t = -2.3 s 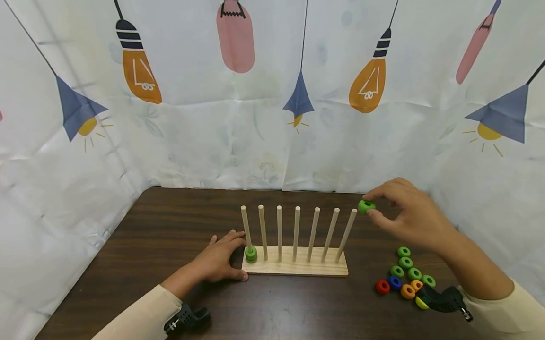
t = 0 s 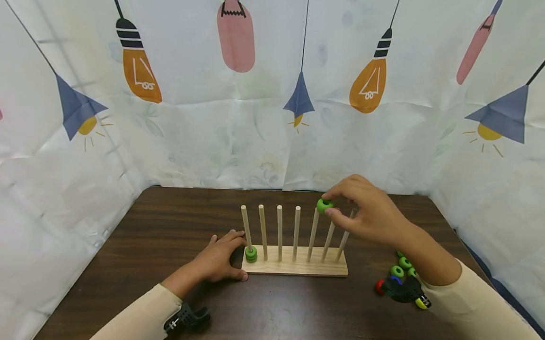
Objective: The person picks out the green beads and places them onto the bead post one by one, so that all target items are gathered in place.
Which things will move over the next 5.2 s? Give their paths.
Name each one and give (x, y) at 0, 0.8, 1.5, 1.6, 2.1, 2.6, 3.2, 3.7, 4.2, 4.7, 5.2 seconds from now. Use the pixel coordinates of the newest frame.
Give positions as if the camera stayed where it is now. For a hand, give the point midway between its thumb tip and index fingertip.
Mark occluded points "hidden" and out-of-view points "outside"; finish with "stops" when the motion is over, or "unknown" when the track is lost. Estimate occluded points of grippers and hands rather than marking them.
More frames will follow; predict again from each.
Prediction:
green bead: (324, 206) (309, 205) (296, 204) (294, 204) (285, 205) (275, 204) (263, 203) (249, 203) (242, 205) (250, 248) (250, 248)
right hand: (319, 209) (303, 208) (289, 208) (287, 207) (277, 208) (267, 207) (255, 204) (241, 204) (233, 207) (256, 203) (319, 193)

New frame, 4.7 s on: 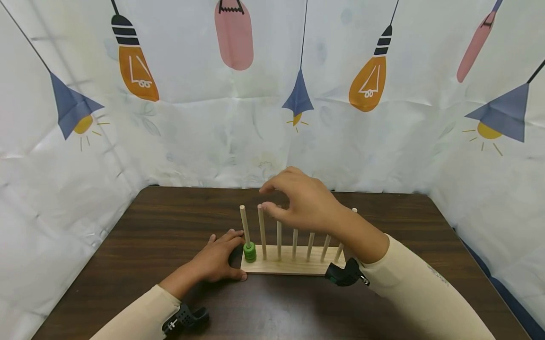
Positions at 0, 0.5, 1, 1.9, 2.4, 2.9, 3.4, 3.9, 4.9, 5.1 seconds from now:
green bead: (402, 251) (402, 251) (402, 251) (402, 251) (402, 251) (402, 251) (400, 249) (399, 244) (389, 217) (388, 215)
right hand: (255, 203) (319, 193) (356, 205) (388, 237) (393, 248) (393, 251) (395, 251) (393, 246) (381, 219) (379, 217)

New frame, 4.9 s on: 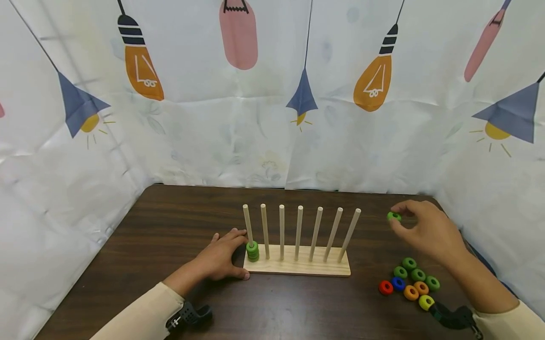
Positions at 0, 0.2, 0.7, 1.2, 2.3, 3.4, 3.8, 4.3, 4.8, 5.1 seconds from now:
green bead: (393, 217) (392, 216) (386, 212) (378, 210) (361, 204) (334, 206) (326, 204) (314, 204) (305, 204) (299, 205)
right hand: (385, 220) (383, 218) (378, 214) (370, 212) (353, 207) (324, 208) (317, 207) (304, 207) (295, 208) (289, 208)

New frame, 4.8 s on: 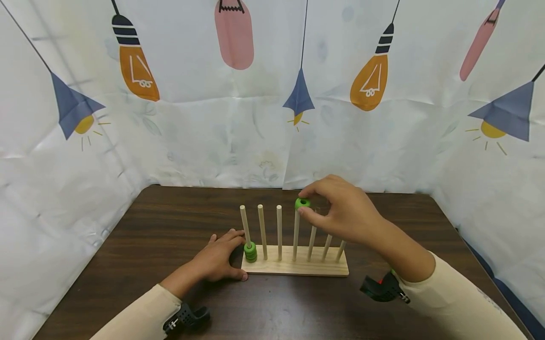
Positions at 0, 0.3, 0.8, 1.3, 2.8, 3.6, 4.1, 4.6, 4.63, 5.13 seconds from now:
green bead: (302, 204) (296, 205) (287, 204) (275, 203) (242, 203) (249, 243) stops
right hand: (292, 208) (286, 209) (275, 208) (264, 207) (229, 206) (260, 202) (315, 192) (361, 195) (364, 196) (390, 217)

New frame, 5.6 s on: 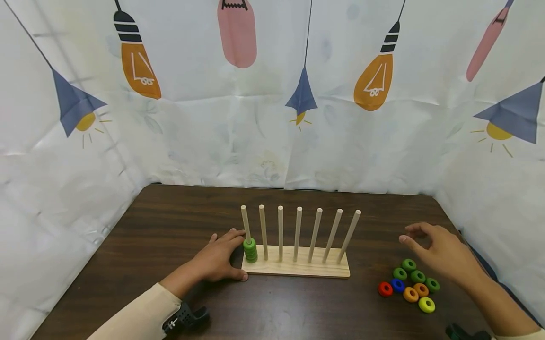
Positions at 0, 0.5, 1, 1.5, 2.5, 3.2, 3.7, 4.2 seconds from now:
green bead: (409, 265) (409, 265) (409, 265) (407, 262) (401, 237) (397, 224) (390, 217) (383, 210)
right hand: (397, 238) (400, 258) (402, 266) (400, 264) (393, 241) (389, 228) (383, 220) (376, 214)

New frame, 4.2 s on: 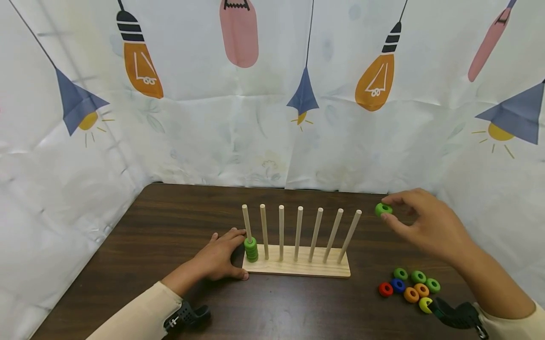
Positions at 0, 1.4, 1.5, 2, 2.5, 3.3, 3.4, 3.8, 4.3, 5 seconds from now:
green bead: (383, 210) (360, 209) (358, 209) (360, 206) (349, 207) (336, 206) (334, 206) (326, 205) (312, 206) (295, 204)
right hand: (377, 214) (353, 211) (352, 211) (352, 207) (346, 210) (331, 211) (329, 211) (321, 210) (307, 210) (289, 208)

